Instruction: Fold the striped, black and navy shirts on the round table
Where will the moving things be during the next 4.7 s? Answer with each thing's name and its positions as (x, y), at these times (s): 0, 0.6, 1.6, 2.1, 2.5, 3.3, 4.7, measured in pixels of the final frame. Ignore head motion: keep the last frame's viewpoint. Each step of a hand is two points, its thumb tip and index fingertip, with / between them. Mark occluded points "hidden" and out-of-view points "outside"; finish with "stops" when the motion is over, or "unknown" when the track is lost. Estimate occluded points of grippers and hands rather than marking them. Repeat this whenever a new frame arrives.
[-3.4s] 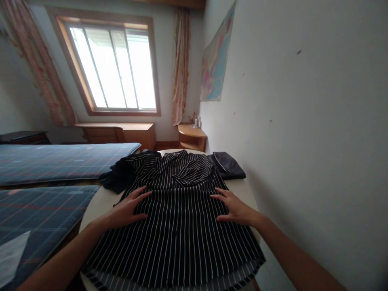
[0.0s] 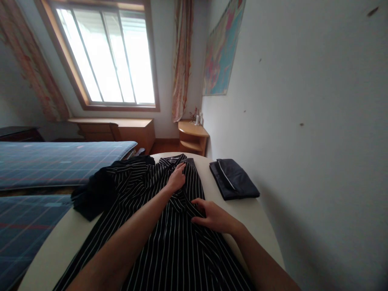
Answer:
left hand: (182, 176)/(186, 164) (178, 180)/(178, 170) (183, 177)/(180, 170) (185, 206)/(190, 201) outside/(209, 258) outside/(216, 249) (138, 181)/(134, 169)
right hand: (193, 222)/(190, 207) (191, 254)/(182, 228) (211, 225)/(203, 218) (197, 213)/(194, 211) (196, 210)/(191, 201) (200, 204)/(199, 203) (190, 179)/(195, 174)

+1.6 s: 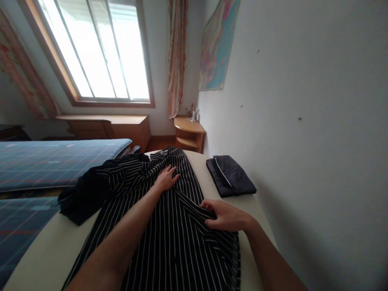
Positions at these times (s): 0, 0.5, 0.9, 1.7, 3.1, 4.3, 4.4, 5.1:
black shirt with white stripes: (169, 214) (163, 227) (160, 226) (169, 223) (170, 216) stops
left hand: (179, 175)/(176, 167) (181, 205)/(186, 200) outside/(207, 259) outside/(213, 249) (131, 181)/(127, 168) (112, 181)/(104, 173) (109, 182)/(101, 174) (104, 182)/(96, 179)
right hand: (208, 224)/(200, 217) (194, 214)/(190, 210) (193, 209)/(187, 200) (197, 203)/(195, 202) (186, 177)/(191, 171) (183, 174)/(184, 170) (172, 172)/(173, 169) (158, 164)/(157, 162)

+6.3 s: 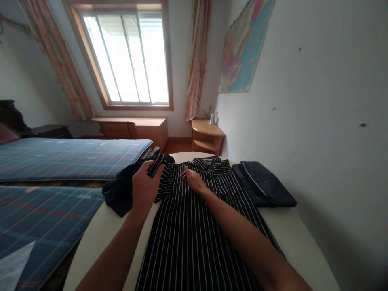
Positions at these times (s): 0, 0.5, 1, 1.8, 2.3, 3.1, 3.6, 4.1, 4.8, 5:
black shirt with white stripes: (196, 222) (200, 225) (202, 225) (199, 222) (199, 220) (198, 224) (202, 228) (205, 225) stops
left hand: (162, 165)/(158, 162) (186, 189)/(188, 179) (169, 195)/(171, 186) (169, 200)/(175, 190) (169, 200)/(175, 188) (169, 198)/(173, 188) (202, 205)/(203, 191) (220, 218)/(218, 195) (218, 208)/(221, 201) (222, 211)/(225, 199)
right hand: (186, 166)/(182, 177) (199, 190)/(201, 181) (217, 192)/(216, 187) (198, 178)/(198, 171) (189, 167)/(195, 163) (196, 168)/(192, 166) (228, 193)/(219, 189) (218, 198)/(221, 194) (226, 192)/(226, 194) (231, 187)/(231, 190)

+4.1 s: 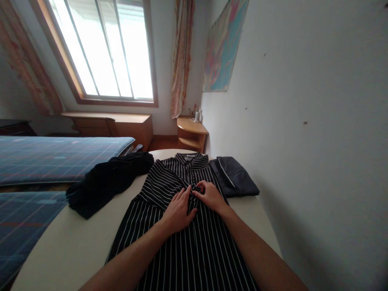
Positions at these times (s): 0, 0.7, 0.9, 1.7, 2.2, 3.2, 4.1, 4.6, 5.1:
black shirt with white stripes: (179, 218) (179, 217) (178, 216) (179, 217) (174, 218) (181, 217) (189, 213) (189, 213) (181, 208)
left hand: (193, 210)/(193, 189) (191, 201)/(195, 195) (195, 204)/(199, 192) (156, 186)/(154, 178) (144, 191)/(145, 186) (153, 200)/(160, 194) (185, 199)/(186, 185) (189, 208)/(188, 192) (176, 191)/(177, 182)
right hand: (193, 192)/(197, 188) (201, 186)/(201, 188) (205, 181)/(205, 184) (198, 191)/(195, 186) (192, 195)/(189, 187) (156, 176)/(154, 165) (184, 164)/(183, 155) (194, 181)/(194, 180) (184, 189)/(188, 176)

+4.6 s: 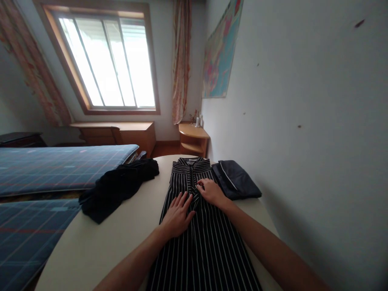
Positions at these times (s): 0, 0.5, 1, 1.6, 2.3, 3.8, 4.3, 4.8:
black shirt with white stripes: (194, 217) (186, 212) (184, 210) (185, 211) (186, 210) (187, 209) (188, 212) (186, 212)
left hand: (194, 212)/(192, 196) (180, 196)/(181, 186) (162, 240)/(177, 243) (172, 251)/(182, 258) (179, 254)/(192, 233) (178, 247)/(189, 228) stops
right hand: (197, 185)/(197, 184) (188, 193)/(191, 181) (183, 205)/(177, 197) (187, 202)/(179, 199) (189, 199)/(186, 192) (181, 174)/(182, 173) (189, 183)/(190, 178) (192, 193)/(193, 195)

